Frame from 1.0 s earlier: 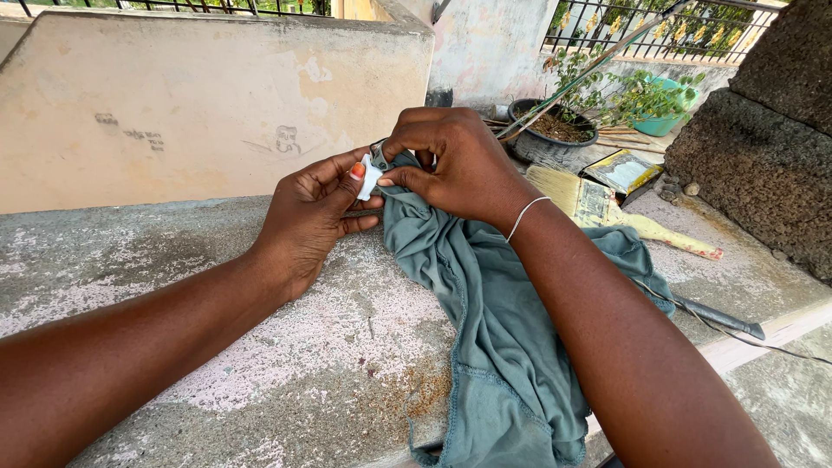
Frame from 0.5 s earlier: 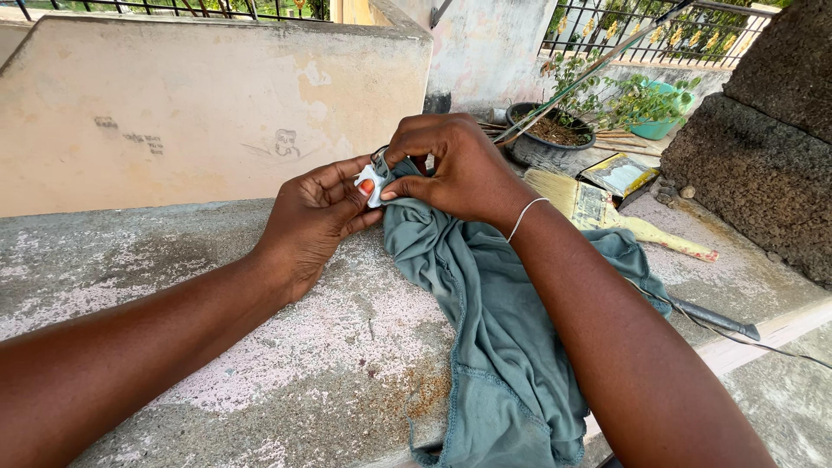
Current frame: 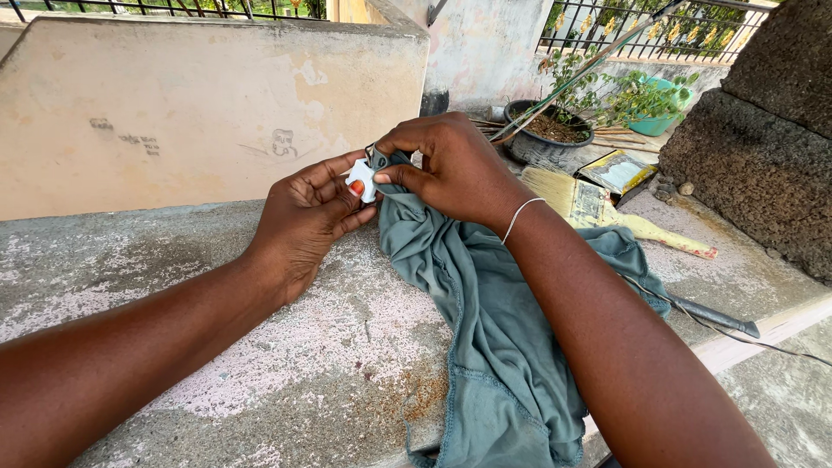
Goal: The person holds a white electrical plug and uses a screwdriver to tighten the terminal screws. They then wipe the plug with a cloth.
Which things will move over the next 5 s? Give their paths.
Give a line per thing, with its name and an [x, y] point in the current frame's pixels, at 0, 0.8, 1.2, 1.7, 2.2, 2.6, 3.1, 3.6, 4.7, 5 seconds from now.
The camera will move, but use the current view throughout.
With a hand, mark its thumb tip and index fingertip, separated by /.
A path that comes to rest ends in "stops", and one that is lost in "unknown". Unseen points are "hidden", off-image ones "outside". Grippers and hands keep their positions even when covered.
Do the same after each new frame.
left hand: [361, 193]/[364, 162] [359, 190]/[333, 137] [366, 193]/[355, 146] [368, 196]/[360, 152] [368, 195]/[367, 155] [372, 197]/[373, 163] stops
right hand: [376, 183]/[379, 159] [372, 174]/[359, 160] [385, 185]/[368, 166] [384, 186]/[365, 162] [386, 186]/[370, 163] [389, 183]/[384, 163] [390, 173]/[380, 171] [388, 187]/[393, 186] [388, 180]/[401, 191] [390, 179]/[395, 188]

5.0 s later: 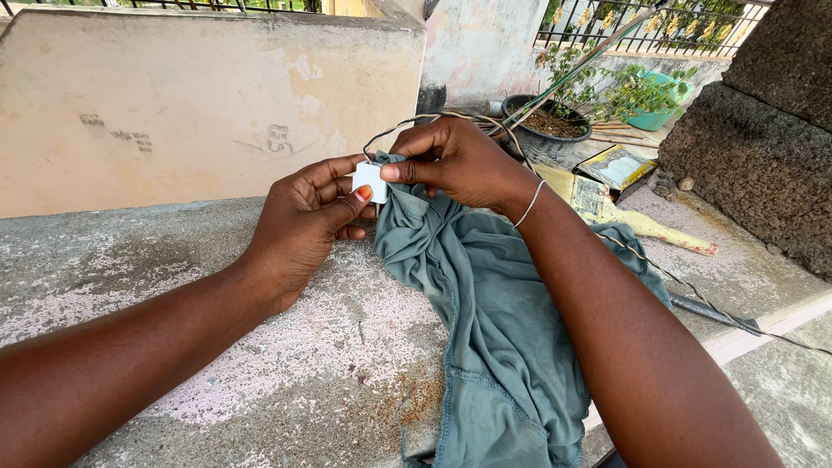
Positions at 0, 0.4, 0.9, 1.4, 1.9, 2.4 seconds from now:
white electrical plug with cord: [369, 182] [362, 174] [354, 168] [363, 174] [361, 178] [358, 179]
left hand: [365, 199]/[366, 163] [360, 190]/[359, 154] [357, 183]/[352, 153] [365, 196]/[363, 158] [357, 189]/[356, 159] [340, 184]/[373, 150]
right hand: [385, 176]/[390, 184] [383, 174]/[383, 181] [403, 206]/[372, 190] [391, 198]/[383, 189] [391, 196]/[385, 194] [396, 184]/[407, 196]

